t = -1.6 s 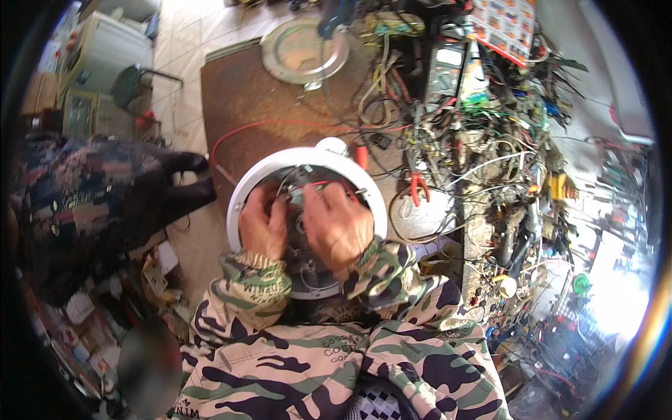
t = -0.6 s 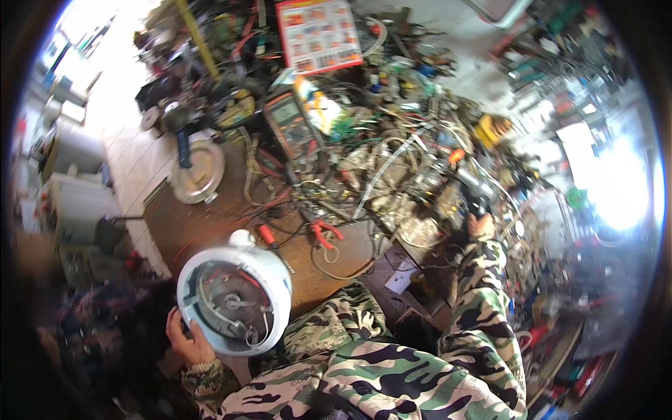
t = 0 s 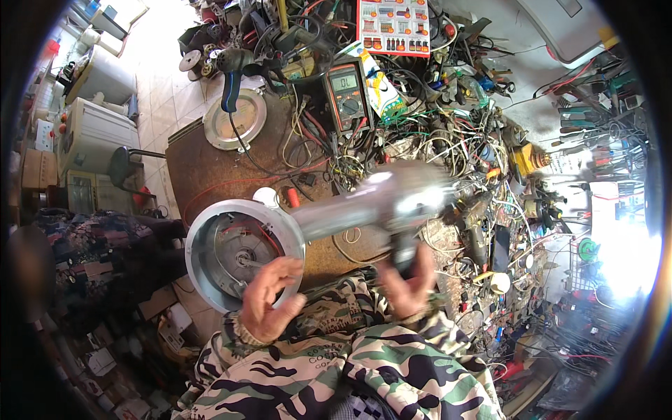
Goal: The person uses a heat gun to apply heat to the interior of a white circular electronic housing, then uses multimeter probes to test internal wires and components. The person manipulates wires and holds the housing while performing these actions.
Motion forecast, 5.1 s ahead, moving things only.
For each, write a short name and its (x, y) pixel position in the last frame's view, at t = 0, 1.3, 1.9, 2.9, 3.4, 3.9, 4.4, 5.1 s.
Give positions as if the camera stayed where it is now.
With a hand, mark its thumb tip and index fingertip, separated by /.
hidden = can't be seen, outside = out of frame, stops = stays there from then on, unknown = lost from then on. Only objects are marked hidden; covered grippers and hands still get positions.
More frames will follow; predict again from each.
silver heat gun: (399, 202) (168, 280) (157, 280) (163, 276) (172, 279) (172, 280) (172, 276) (171, 285)
left hand: (300, 298)/(290, 259) (182, 315)/(190, 298) (173, 317)/(182, 297) (192, 322)/(200, 304) (204, 317)/(208, 299) (210, 315)/(212, 305) (211, 311)/(214, 304) (212, 314)/(218, 309)
right hand: (384, 266)/(402, 243) (447, 183)/(457, 187) (490, 170)/(492, 177) (504, 178)/(506, 187) (450, 147)/(446, 154) (297, 105)/(297, 108) (299, 102)/(297, 107) (284, 96)/(290, 101)

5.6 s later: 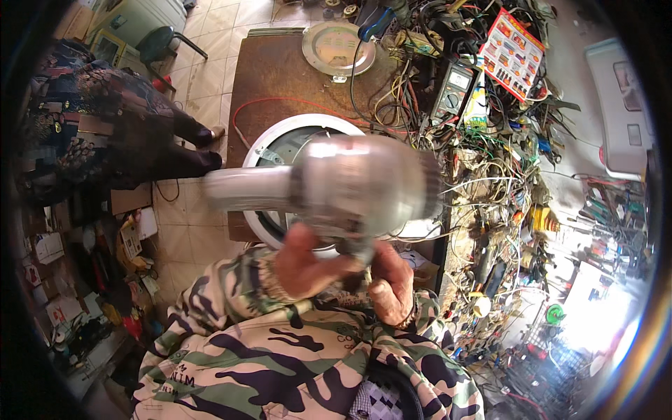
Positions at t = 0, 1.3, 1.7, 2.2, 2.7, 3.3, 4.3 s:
silver heat gun: (352, 189) (466, 232) (488, 276) (425, 209) (417, 195) (411, 190) (122, 173)
white circular appliance housing: (294, 157) (317, 191) (309, 189) (307, 188) (308, 187) stops
left hand: (356, 259)/(365, 230) (284, 215)/(290, 203) (287, 217)/(293, 204) (285, 215)/(290, 204) (285, 215)/(290, 205) (279, 214)/(286, 205) (180, 240)/(189, 186)
right hand: (372, 287)/(358, 238) (414, 266)/(423, 254) (434, 283)/(451, 276) (405, 246)/(435, 241) (409, 230)/(434, 223) (396, 226)/(422, 228) (396, 239)/(399, 241)

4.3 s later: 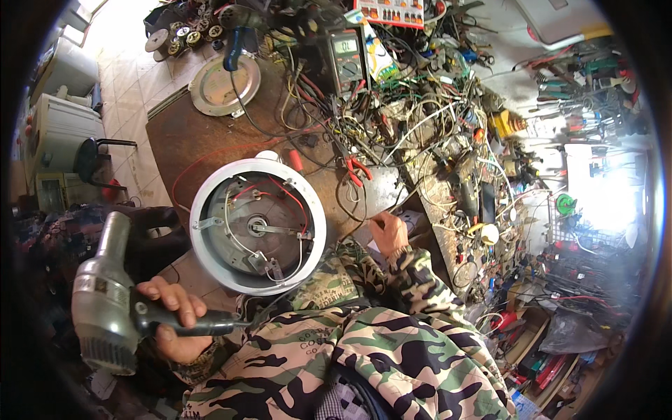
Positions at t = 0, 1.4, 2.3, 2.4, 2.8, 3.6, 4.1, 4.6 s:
silver heat gun: (107, 304) (226, 318) (286, 253) (316, 223) (358, 217) (333, 227) (326, 234) (325, 235)
left hand: (167, 329)/(153, 287) (212, 296)/(194, 274) (299, 291)/(257, 248) (340, 279)/(307, 220) (350, 282)/(349, 248) (239, 219)/(216, 196) (238, 222)/(216, 200) (217, 228)/(211, 204)
right hand: (367, 222)/(372, 222) (305, 55)/(304, 62) (337, 180)/(325, 181) (355, 258)/(343, 233) (346, 290)/(354, 264) (324, 275)/(328, 253) (317, 277)/(321, 253) (318, 278)/(323, 253)

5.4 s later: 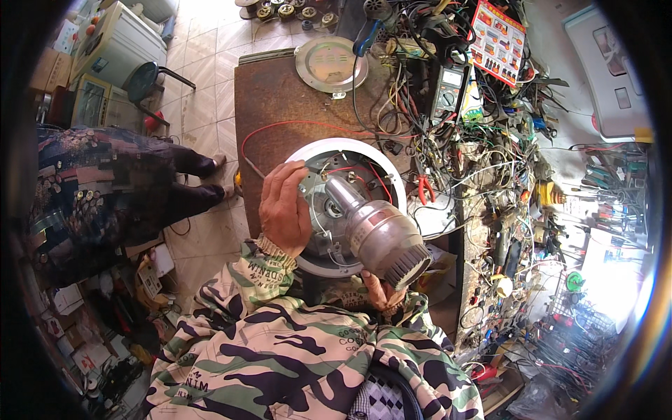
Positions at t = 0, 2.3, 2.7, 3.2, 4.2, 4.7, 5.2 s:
right hand: (362, 273)/(375, 253) (364, 270)/(379, 245) (364, 271)/(379, 246) (364, 269)/(386, 245) (367, 265)/(401, 247) (366, 269)/(403, 250) (363, 273)/(405, 254)

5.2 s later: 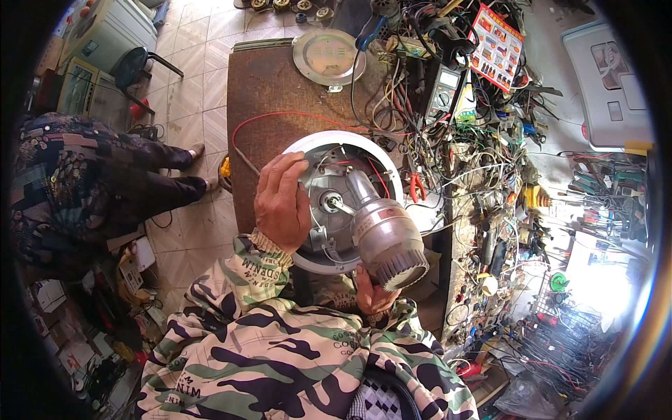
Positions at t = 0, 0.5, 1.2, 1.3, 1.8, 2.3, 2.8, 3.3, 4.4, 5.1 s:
silver heat gun: (386, 236) (387, 236) (389, 235) (391, 234) (402, 238) (424, 240) (429, 235) (432, 236) (435, 237) (445, 237)
white circular appliance housing: (335, 202) (334, 201) (335, 202) (336, 202) (333, 201) (326, 199) (312, 202) (303, 204) (302, 202) (317, 196)
right hand: (355, 270)/(396, 251) (352, 273)/(398, 255) (356, 271)/(398, 254) (358, 272)/(397, 255) (364, 275)/(395, 259) (378, 274)/(400, 257) (383, 270)/(394, 255) (386, 270)/(394, 258) (388, 272)/(398, 256) (404, 278)/(414, 259)

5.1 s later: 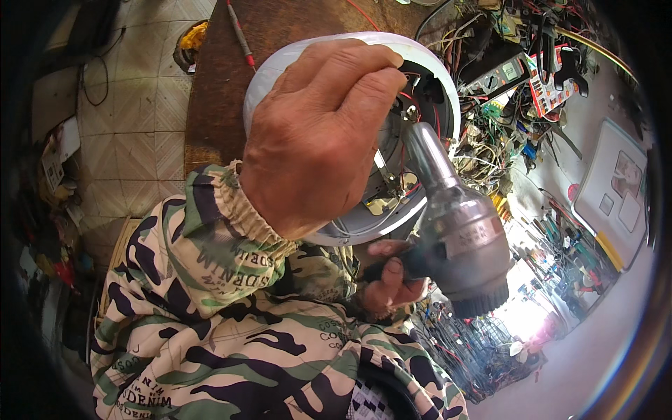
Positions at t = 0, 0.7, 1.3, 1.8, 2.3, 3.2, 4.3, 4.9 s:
silver heat gun: (460, 237) (512, 225) (540, 209) (546, 211) (540, 201) (553, 214) (544, 197) (530, 215)
white circular appliance housing: (357, 139) (312, 136) (243, 135) (234, 142) (229, 145) (208, 133) (308, 161) (361, 124)
left hand: (357, 99)/(393, 71) (352, 98)/(378, 60) (317, 79)/(342, 28) (287, 90)/(310, 46) (271, 98)/(297, 55) (255, 95)/(284, 55) (284, 78)/(323, 47) (251, 98)/(297, 61)
right hand: (399, 267)/(411, 244) (490, 295)/(497, 273) (532, 286)/(543, 254) (540, 307)/(557, 254) (538, 283)/(558, 230) (541, 272)/(558, 226) (542, 271)/(557, 231) (530, 269)/(543, 236)

